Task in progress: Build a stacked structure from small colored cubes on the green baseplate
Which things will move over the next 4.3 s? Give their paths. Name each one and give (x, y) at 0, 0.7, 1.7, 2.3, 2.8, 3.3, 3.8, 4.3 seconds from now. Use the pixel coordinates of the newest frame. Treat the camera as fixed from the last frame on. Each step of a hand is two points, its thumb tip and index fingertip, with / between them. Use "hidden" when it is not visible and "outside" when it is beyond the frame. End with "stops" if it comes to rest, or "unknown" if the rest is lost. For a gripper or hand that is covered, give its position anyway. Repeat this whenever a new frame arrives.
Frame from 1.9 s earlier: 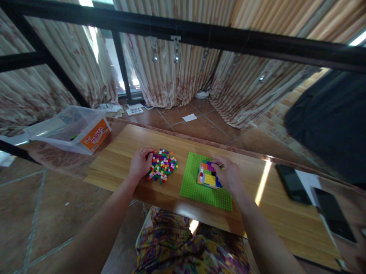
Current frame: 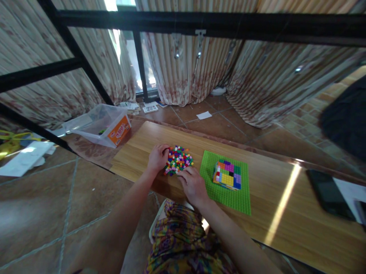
small red cube: hidden (189, 171) (202, 173) (228, 192) (253, 185) (246, 167) (231, 163) (230, 163)
small dark cube: hidden hidden hidden hidden (224, 173) (212, 168) (210, 166) (213, 163)
left hand: (168, 149)/(171, 149) (168, 149)/(170, 149) (173, 151)/(173, 147) (226, 185)/(222, 192) (228, 176)/(221, 174) (214, 171)/(212, 169) (210, 169)/(211, 166) (214, 165)/(217, 158)
right hand: (180, 176)/(176, 177) (190, 171)/(186, 173) (203, 175)/(200, 172) (228, 192)/(225, 192) (257, 187)/(250, 180) (249, 169)/(243, 168) (232, 163)/(228, 162) (231, 163)/(227, 163)

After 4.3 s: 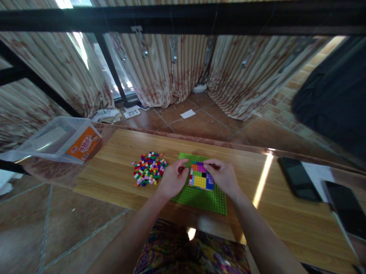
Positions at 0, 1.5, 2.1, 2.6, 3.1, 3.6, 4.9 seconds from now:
left hand: (187, 169)/(190, 161) (189, 166)/(191, 153) (190, 166)/(190, 152) (163, 179)/(165, 167) (139, 189)/(140, 178) (143, 189)/(144, 177) (155, 181)/(158, 179)
right hand: (204, 164)/(201, 164) (202, 160)/(199, 157) (194, 162)/(191, 162) (201, 156)/(197, 155) (164, 185)/(158, 187) (156, 180)/(151, 179) (163, 178)/(159, 180)

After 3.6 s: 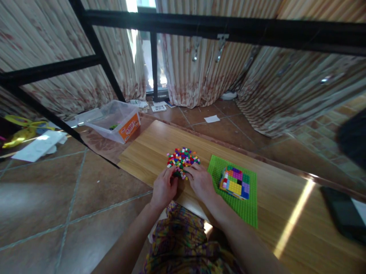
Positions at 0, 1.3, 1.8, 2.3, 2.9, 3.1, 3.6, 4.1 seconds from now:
small pink cube: hidden hidden (200, 172) (231, 173) (248, 178) (247, 177) (234, 169) (229, 169)
left hand: (175, 178)/(178, 168) (186, 174)/(189, 173) (188, 174)/(190, 173) (192, 176)/(194, 174) stops
right hand: (187, 173)/(182, 171) (194, 173)/(188, 174) (201, 172)/(199, 170) (232, 174)/(230, 171) (250, 180)/(243, 176) (250, 180)/(245, 176) (237, 169)/(231, 169) (231, 169)/(229, 168)

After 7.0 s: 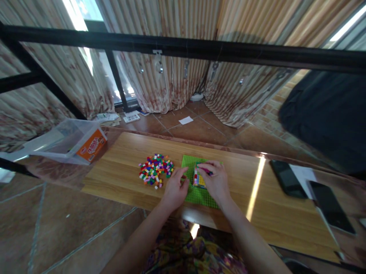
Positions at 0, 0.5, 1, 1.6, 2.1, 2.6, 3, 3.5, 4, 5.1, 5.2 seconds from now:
small dark green cube: hidden hidden hidden hidden hidden hidden hidden (168, 174) (170, 187) (182, 192) (184, 192)
left hand: (186, 181)/(190, 171) (192, 181)/(199, 168) (192, 180)/(198, 168) (193, 179)/(199, 168) (193, 180)/(199, 168) (194, 179)/(200, 170) (175, 190)/(181, 180) (157, 193)/(162, 187) (169, 183)/(170, 190) (183, 191)/(185, 192) (184, 192)/(185, 192)
right hand: (200, 168)/(197, 167) (199, 167)/(197, 167) (201, 167)/(198, 168) (199, 172)/(195, 169) (200, 174)/(195, 168) (199, 174)/(195, 169) (187, 178)/(182, 177) (168, 177)/(169, 172) (170, 190)/(164, 178) (183, 192)/(183, 191) (184, 193)/(184, 191)

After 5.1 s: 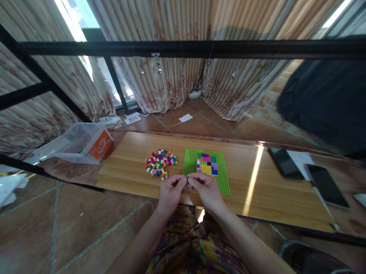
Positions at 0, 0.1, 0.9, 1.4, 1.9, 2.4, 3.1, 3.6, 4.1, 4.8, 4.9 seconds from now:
small dark green cube: (187, 178) (188, 178) (201, 157) (201, 157) (201, 157) hidden hidden hidden hidden hidden hidden
left hand: (188, 178)/(189, 179) (189, 178)/(189, 179) (172, 166)/(173, 164) (194, 168)/(197, 159) (196, 168)/(200, 157) (195, 167)/(201, 158) (197, 167)/(202, 158) (190, 168)/(194, 154) (195, 167)/(202, 157) (198, 171)/(202, 160) (198, 171)/(202, 160)
right hand: (187, 178)/(188, 178) (188, 178)/(189, 178) (204, 158)/(199, 160) (203, 159)/(200, 156) (203, 158)/(201, 152) (213, 159)/(212, 158) (211, 157)/(207, 157) (210, 158)/(205, 157) (201, 160)/(196, 159) stops

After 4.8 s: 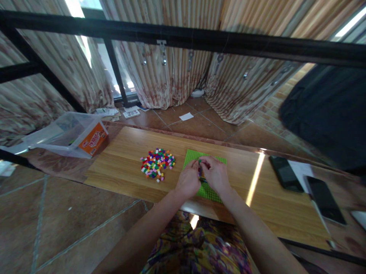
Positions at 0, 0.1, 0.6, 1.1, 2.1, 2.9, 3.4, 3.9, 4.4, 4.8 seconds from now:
small colored cube: hidden hidden hidden hidden hidden hidden hidden (171, 164) (209, 163) (203, 163)
left hand: (196, 175)/(201, 163) (196, 175)/(200, 164) (196, 175)/(200, 164) (193, 172)/(198, 167) (200, 158)/(203, 157) (129, 166)/(130, 161) (131, 169)/(133, 164) stops
right hand: (202, 163)/(197, 161) (203, 163)/(197, 161) (202, 163)/(194, 162) (202, 163)/(195, 161) (203, 158)/(202, 158) (176, 167)/(170, 170) (171, 167)/(169, 168) (171, 164)/(169, 167) (210, 162)/(208, 165) (204, 161)/(202, 164)

